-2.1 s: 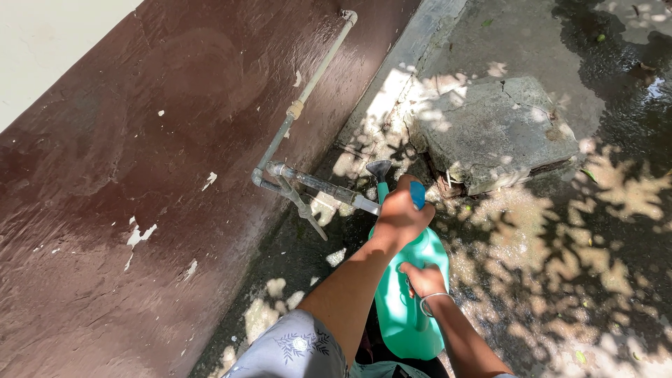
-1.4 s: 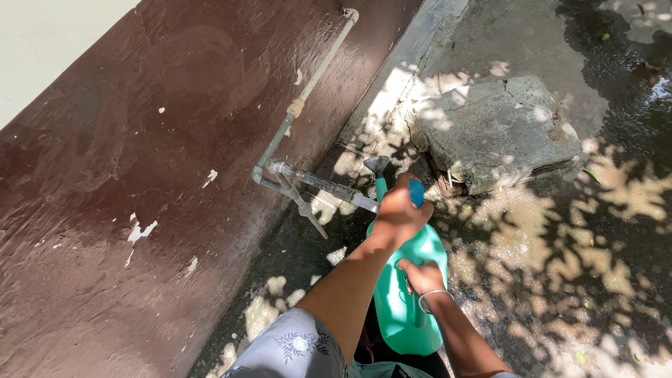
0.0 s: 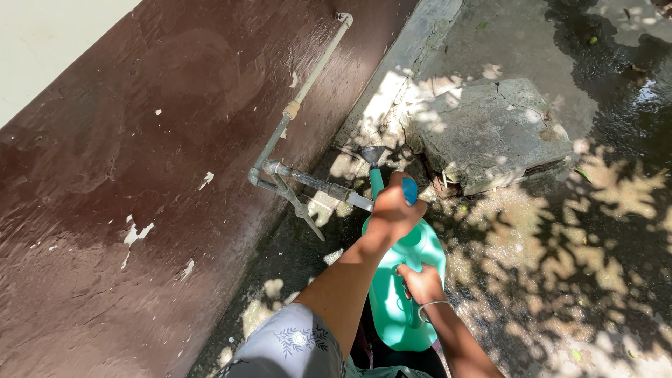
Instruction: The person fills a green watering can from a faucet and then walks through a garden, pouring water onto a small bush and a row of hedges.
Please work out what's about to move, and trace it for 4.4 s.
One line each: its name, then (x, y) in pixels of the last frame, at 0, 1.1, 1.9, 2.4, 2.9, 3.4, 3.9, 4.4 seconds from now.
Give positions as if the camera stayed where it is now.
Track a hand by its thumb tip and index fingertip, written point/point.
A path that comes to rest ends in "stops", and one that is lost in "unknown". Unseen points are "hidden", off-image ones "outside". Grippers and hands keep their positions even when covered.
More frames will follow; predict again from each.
green watering can: (406, 267) (405, 260) (400, 254) stops

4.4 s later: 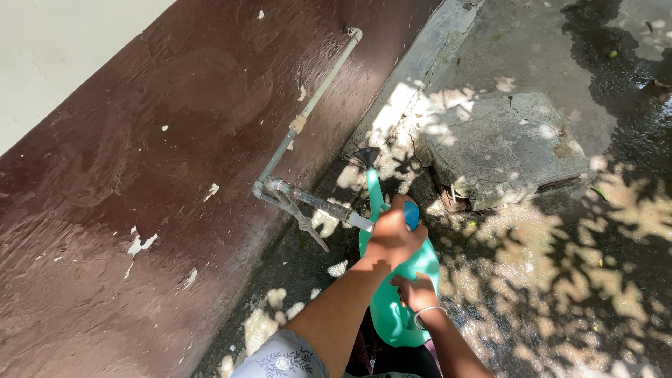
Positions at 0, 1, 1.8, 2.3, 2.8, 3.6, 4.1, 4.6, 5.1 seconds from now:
green watering can: (402, 271) (404, 272) (404, 272) (404, 273) (406, 273) (399, 275) (403, 276) (406, 276) (412, 281)
blue faucet handle: (412, 215) (411, 215) (409, 214) (410, 215) (410, 215) (406, 222) (407, 221) (418, 228) (415, 227)
left hand: (421, 228)/(410, 205) (420, 227)/(409, 204) (420, 227)/(410, 206) (421, 229)/(412, 210) (420, 230)/(412, 208) (416, 244)/(408, 222) (413, 244)/(406, 234) (402, 241)/(421, 217) (404, 243)/(421, 222)
right hand: (393, 280)/(398, 288) (395, 282)/(402, 290) (394, 283)/(402, 290) (395, 283)/(402, 291) (395, 283)/(401, 295) (392, 284)/(398, 296) (394, 286)/(400, 297) (401, 293)/(405, 298) (413, 310)/(414, 316)

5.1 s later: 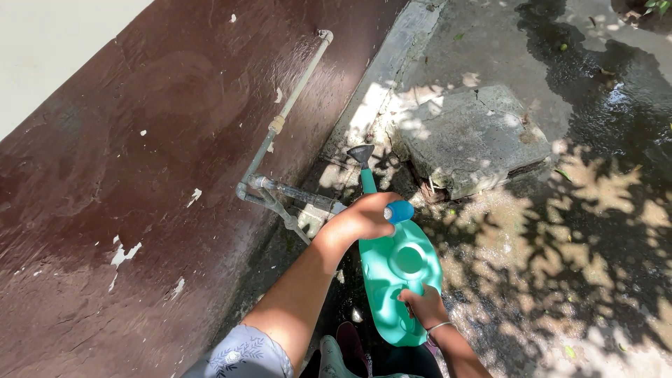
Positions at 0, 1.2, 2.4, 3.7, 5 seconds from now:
green watering can: (399, 267) (386, 252) (395, 243) (387, 243) (386, 244)
blue faucet handle: (398, 212) (404, 211) (384, 195) stops
left hand: (389, 228)/(403, 207) (406, 228)/(408, 209) (395, 192)/(391, 189) (400, 198)/(397, 194) (400, 198)/(397, 195)
right hand: (402, 294)/(404, 300) (386, 273)/(388, 279) (385, 267)/(388, 273) (381, 266)/(383, 273) (384, 267)/(387, 275)

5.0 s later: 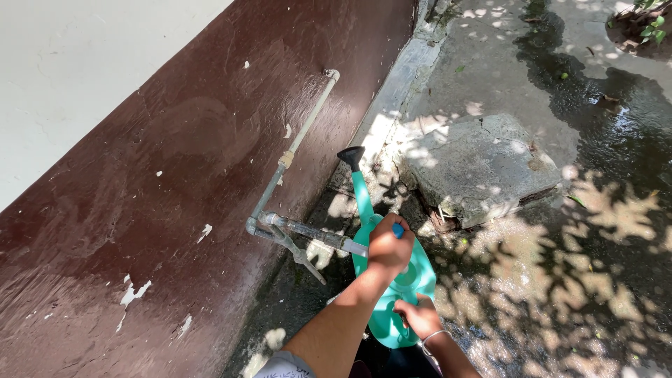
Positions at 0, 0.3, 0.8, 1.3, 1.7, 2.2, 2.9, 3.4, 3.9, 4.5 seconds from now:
left hand: (409, 232)/(406, 230) (408, 232)/(405, 229) (407, 231)/(404, 228) (409, 232)/(405, 229) (410, 232)/(406, 228) (409, 233)/(405, 228) (409, 233)/(405, 229) (410, 234)/(406, 229) (409, 234)/(404, 228) (415, 257)/(387, 228)

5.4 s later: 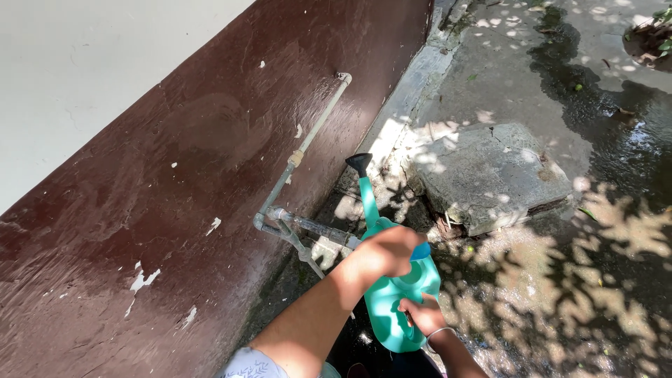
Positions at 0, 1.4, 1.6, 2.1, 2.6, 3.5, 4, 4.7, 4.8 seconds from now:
green watering can: (400, 283) outside outside outside outside outside outside outside outside
blue faucet handle: (419, 251) (371, 242) hidden hidden hidden hidden hidden hidden hidden
left hand: (403, 267)/(418, 256) (634, 350)/(632, 362) outside outside outside outside outside outside outside
right hand: (401, 305)/(405, 312) outside outside outside outside outside outside outside outside

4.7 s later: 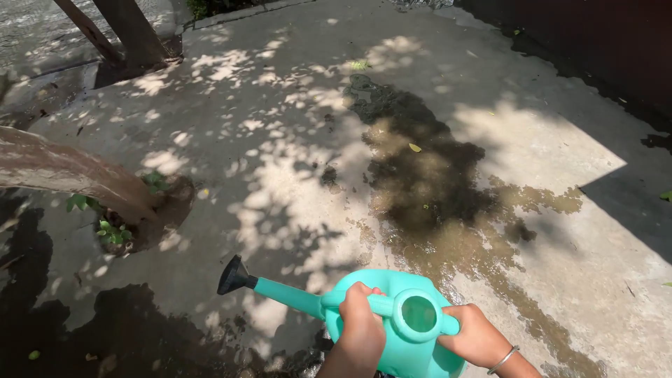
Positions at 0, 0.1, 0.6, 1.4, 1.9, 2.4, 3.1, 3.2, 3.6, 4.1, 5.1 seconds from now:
green watering can: (388, 317) (384, 278) (381, 144) (350, 36) outside outside outside outside outside outside outside
left hand: (366, 287)/(365, 283) (365, 253)/(365, 252) (363, 128)/(363, 130) (339, 29)/(340, 32) outside outside outside outside outside outside outside
right hand: (442, 335)/(431, 321) (435, 293)/(431, 286) (416, 146)/(407, 143) (375, 32)/(371, 33) outside outside outside outside outside outside outside

